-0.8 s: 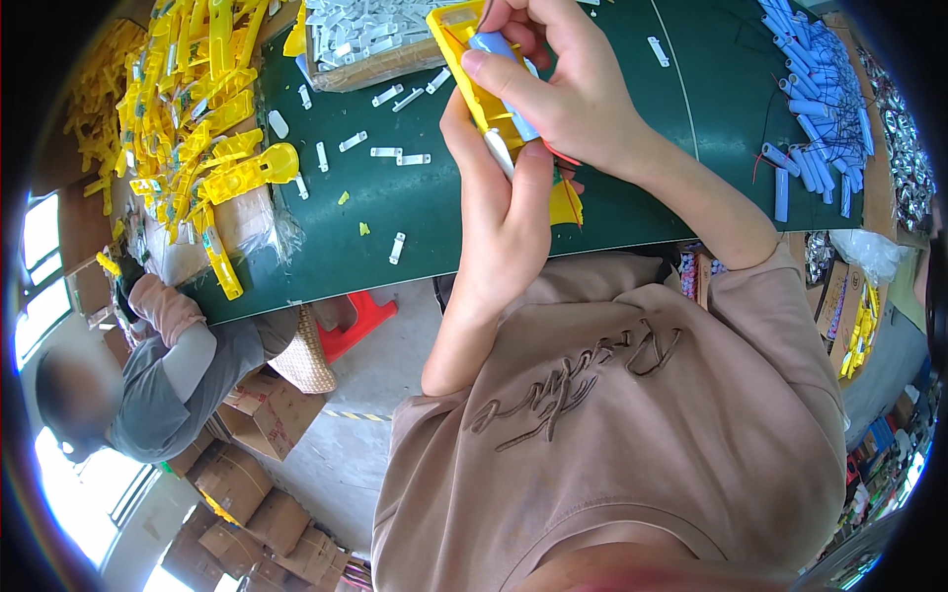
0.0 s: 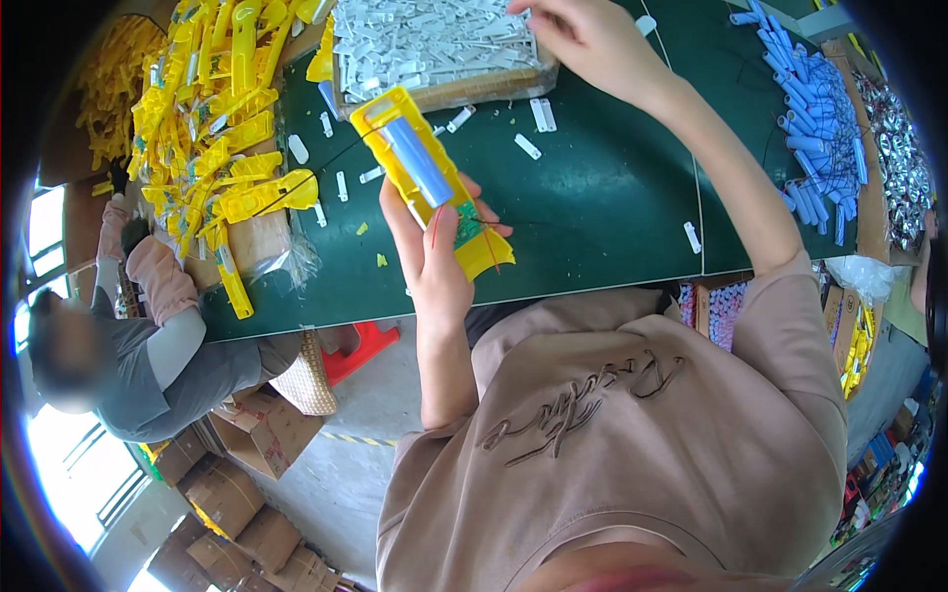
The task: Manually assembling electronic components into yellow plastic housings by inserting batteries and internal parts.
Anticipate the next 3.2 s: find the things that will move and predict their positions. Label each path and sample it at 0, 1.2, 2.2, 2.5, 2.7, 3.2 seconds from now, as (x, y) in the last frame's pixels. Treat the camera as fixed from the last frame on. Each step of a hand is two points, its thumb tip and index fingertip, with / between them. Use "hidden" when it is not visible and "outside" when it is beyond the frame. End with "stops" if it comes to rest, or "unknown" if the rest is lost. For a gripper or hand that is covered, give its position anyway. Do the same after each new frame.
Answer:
yellow plastic housing: (431, 184) (439, 159) (454, 178) (459, 185) (476, 196) (477, 201)
blue cylindrical battery with wires: (418, 161) (433, 142) (453, 165) (459, 172) (489, 196) (486, 192)
small white plastic clip: hidden hidden (483, 7) (474, 63) (500, 100) (509, 83)
left hand: (449, 207)/(423, 159) (462, 189)/(416, 136) unknown
right hand: (534, 15)/(524, 5) (456, 67)/(442, 47) (496, 6)/(497, 1) (498, 65)/(477, 65) (518, 101)/(494, 87) (518, 77)/(481, 36)

